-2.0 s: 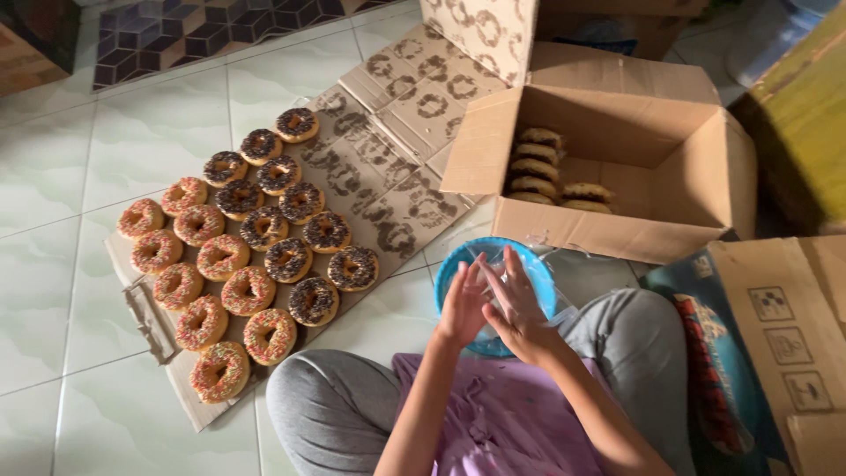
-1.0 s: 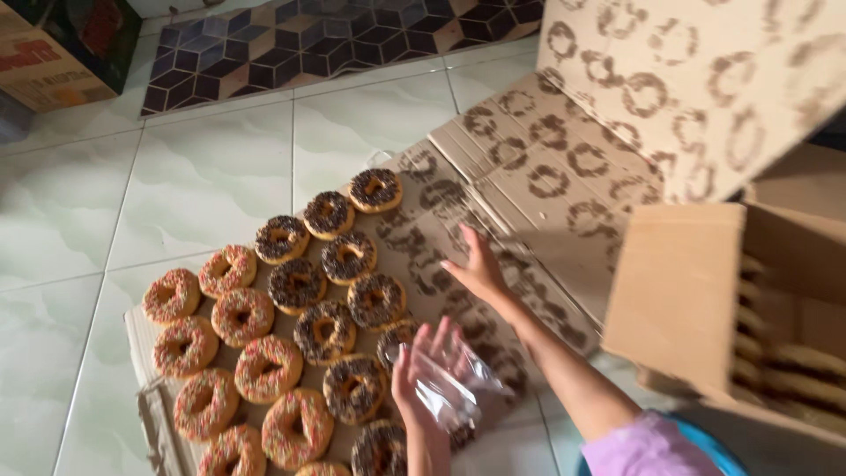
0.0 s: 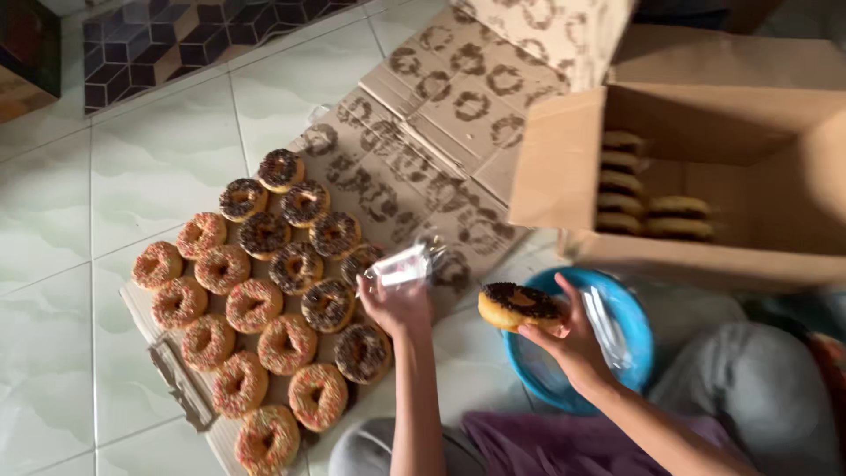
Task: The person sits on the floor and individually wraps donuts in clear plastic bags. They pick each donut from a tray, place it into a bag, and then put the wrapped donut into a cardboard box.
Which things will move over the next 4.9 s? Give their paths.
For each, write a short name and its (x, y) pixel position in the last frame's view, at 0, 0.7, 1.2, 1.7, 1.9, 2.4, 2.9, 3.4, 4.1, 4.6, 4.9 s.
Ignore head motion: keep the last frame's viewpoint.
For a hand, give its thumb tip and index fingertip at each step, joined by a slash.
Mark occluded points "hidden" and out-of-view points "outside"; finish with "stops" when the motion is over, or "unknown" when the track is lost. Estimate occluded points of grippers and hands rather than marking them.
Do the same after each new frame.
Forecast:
chocolate sprinkle donut: (518, 307) (635, 405) (640, 419) (581, 403) (581, 386) (539, 367) (524, 374) (550, 376) (522, 394) (495, 368) (515, 370)
clear plastic bag: (403, 267) (507, 342) (506, 342) (560, 360) (566, 366) (535, 346) (521, 368) (539, 365) (508, 366) (486, 346) (514, 359)
left hand: (356, 278)/(382, 256) (467, 359)/(480, 301) (473, 354)/(468, 300) (514, 345)/(502, 311) (546, 357)/(559, 333) (535, 353)/(524, 320) (455, 348)/(517, 313) (493, 341)/(539, 319) (454, 348)/(524, 328) (434, 344)/(492, 315) (453, 340)/(500, 314)
right hand: (525, 328)/(555, 275) (599, 402)/(684, 340) (602, 413)/(687, 356) (580, 432)/(636, 375) (575, 412)/(645, 366) (606, 366)/(593, 364) (571, 432)/(562, 418) (542, 449)/(553, 438) (563, 334)/(577, 308) (559, 404)/(555, 350) (562, 409)/(560, 391)

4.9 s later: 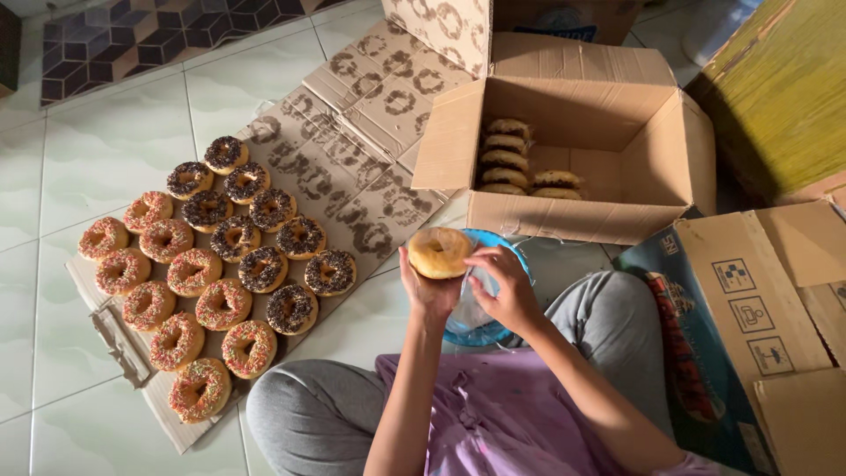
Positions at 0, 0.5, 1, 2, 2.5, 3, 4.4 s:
chocolate sprinkle donut: (440, 253) (502, 280) (494, 276) (516, 262) (461, 236) (577, 121) (546, 150)
clear plastic bag: (443, 253) (502, 273) (494, 270) (512, 259) (461, 232) (577, 121) (546, 150)
left hand: (397, 247)/(435, 227) (460, 261)/(468, 260) (453, 243)/(455, 247) (448, 239)/(435, 234) (398, 227)/(418, 213) (491, 292)/(477, 266) (462, 305)/(458, 266)
right hand: (475, 279)/(472, 263) (523, 244)/(530, 246) (535, 257)/(529, 250) (548, 220)/(538, 223) (521, 255)/(524, 256) (575, 138)/(579, 113) (556, 145)/(552, 136)

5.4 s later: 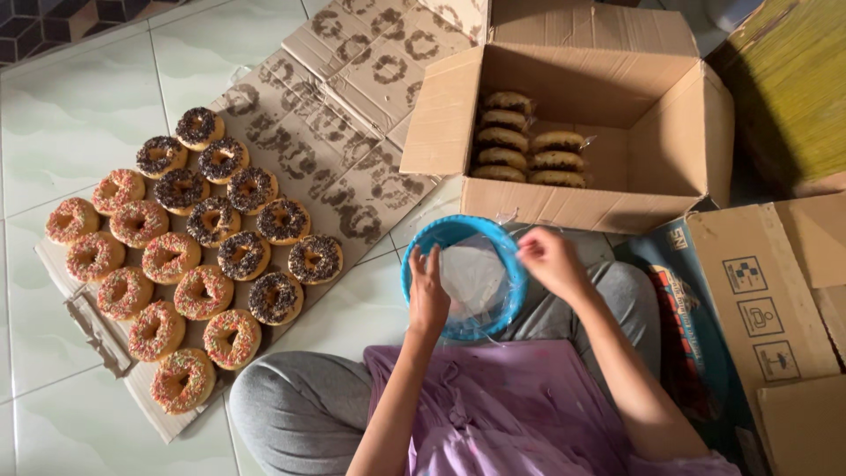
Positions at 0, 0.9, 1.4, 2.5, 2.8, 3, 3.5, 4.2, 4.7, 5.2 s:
clear plastic bag: (509, 251) (498, 257) (484, 253) (474, 298) (420, 282) (434, 291) (427, 295) (443, 189) (475, 206) (409, 203)
flattened grease-stained cardboard sheet: (291, 169) (291, 169) (291, 169) (291, 169) (291, 169) (291, 169) (291, 169) (304, 158) (308, 164) (310, 167)
left hand: (433, 283)/(435, 248) (443, 282)/(441, 273) (464, 289)/(458, 257) (445, 240)/(456, 250) (434, 248)/(453, 247) (428, 253)/(453, 245) (426, 273)/(430, 254) (411, 170)/(413, 150) (466, 194)/(472, 170) (406, 193)/(394, 187)
right hand: (521, 256)/(524, 250) (503, 245)/(502, 247) (509, 244)/(511, 248) (520, 249)/(470, 279) (456, 303)/(392, 287) (438, 296)/(389, 269) (413, 352)/(420, 279) outside (435, 80)/(417, 32) (432, 143)/(437, 116)

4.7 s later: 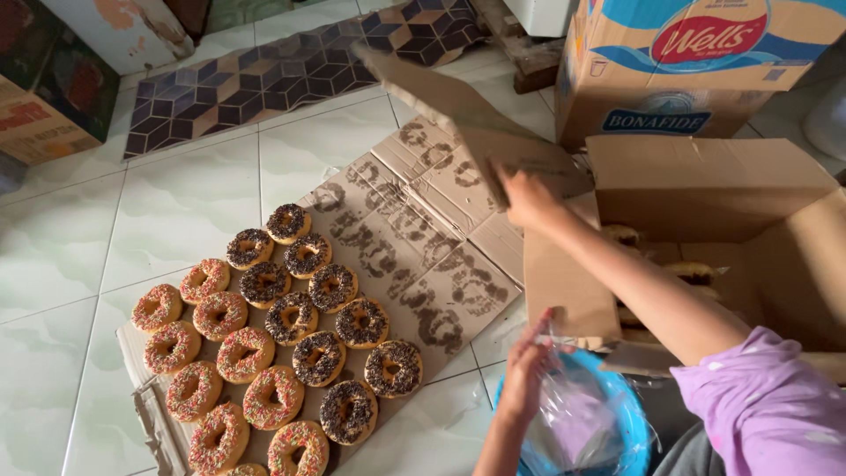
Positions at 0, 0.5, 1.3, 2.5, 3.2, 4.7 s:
chocolate sprinkle donut: (394, 368) (394, 368) (394, 368) (394, 368) (394, 368) (433, 309)
clear plastic bag: (555, 360) (471, 325) (452, 331) (480, 266) (371, 402) (353, 435)
flattened grease-stained cardboard sheet: (370, 264) (371, 260) (357, 260) (379, 242) (359, 256) (359, 256)
open cardboard box: (707, 271) (707, 271) (707, 271) (707, 271) (692, 300) (693, 298)
left hand: (546, 346)/(552, 312) (470, 316)/(457, 303) (454, 313)/(436, 285) (492, 268)/(491, 257) (328, 395)/(346, 378) (310, 432)/(343, 408)
right hand: (517, 205)/(502, 157) (501, 256)/(509, 226) (497, 214)/(501, 205) (499, 167)/(512, 151) (581, 388)/(617, 380) (466, 295)/(468, 293)

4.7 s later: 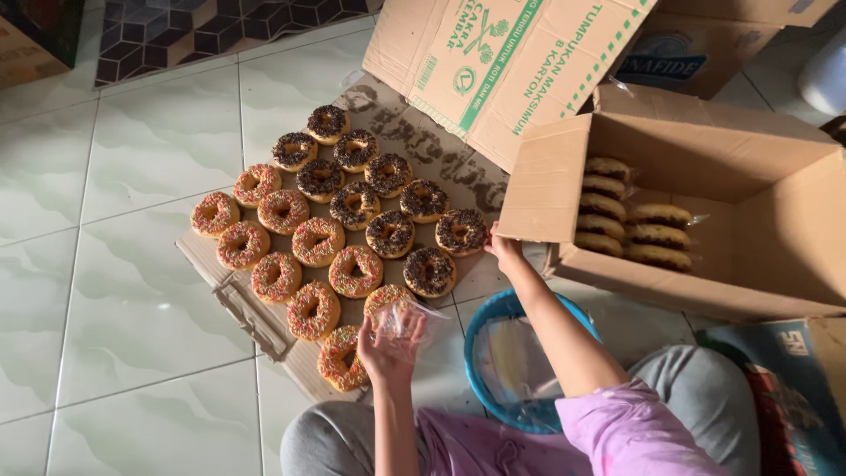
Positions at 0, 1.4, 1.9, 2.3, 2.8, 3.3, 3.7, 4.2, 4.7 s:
chocolate sprinkle donut: (461, 233) (584, 377) (580, 373) (542, 343) (552, 355) (544, 353) (507, 355) (601, 389) (621, 404)
clear plastic bag: (403, 327) (519, 343) (587, 376) (552, 349) (557, 373) (550, 370) (508, 352) (590, 370) (611, 384)
left hand: (368, 320)/(390, 307) (492, 343)/(479, 296) (546, 357)/(559, 330) (525, 343)/(532, 317) (496, 334)/(557, 319) (495, 327)/(543, 319) (456, 337)/(504, 316) (536, 340)/(540, 338) (555, 343)/(558, 349)
right hand: (494, 219)/(495, 219) (607, 408)/(598, 340) (583, 403)/(615, 359) (619, 375)/(589, 362) (579, 434)/(582, 426) (556, 465)/(562, 463) (576, 369)/(580, 354) (619, 342)/(626, 340) (649, 360)/(638, 346)

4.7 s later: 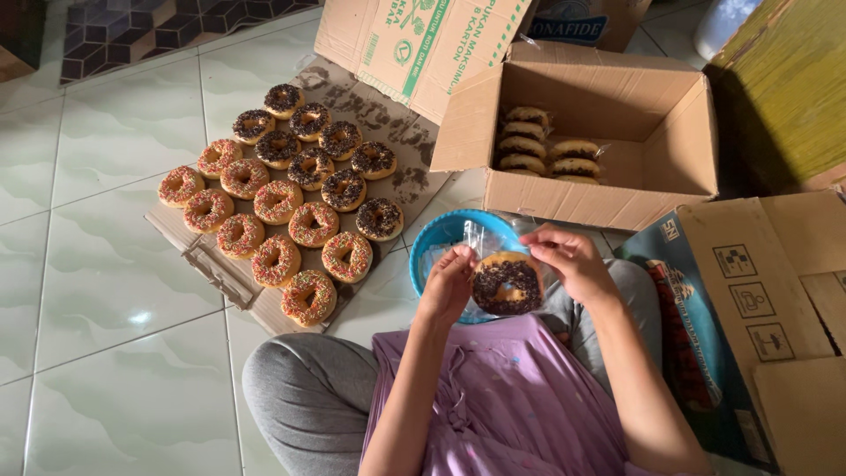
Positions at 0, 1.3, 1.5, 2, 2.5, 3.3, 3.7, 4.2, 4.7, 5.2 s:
chocolate sprinkle donut: (506, 283) (516, 268) (486, 262) (591, 129) (565, 136) (573, 130) stops
clear plastic bag: (502, 272) (515, 263) (487, 258) (588, 124) (565, 136) (577, 130) stops
clear plastic bag: hidden hidden hidden hidden (462, 266) (476, 272) (465, 257) (488, 261) (470, 261) (431, 234)
left hand: (465, 252)/(468, 257) (464, 239)/(481, 227) (432, 230)/(456, 227) (480, 257)/(475, 249) (459, 264)/(458, 262) (455, 265)/(454, 263) (454, 245)/(450, 261) (502, 271)/(473, 229) (453, 236)/(451, 240) (416, 225)/(418, 230)
right hand: (534, 254)/(525, 245) (534, 220)/(533, 221) (572, 208)/(577, 199) (586, 150)/(598, 140) (574, 142)/(572, 138) (537, 248)/(543, 232) (483, 274)/(477, 270) (511, 265)/(506, 262) (464, 300)/(462, 286) (491, 281)/(487, 260)

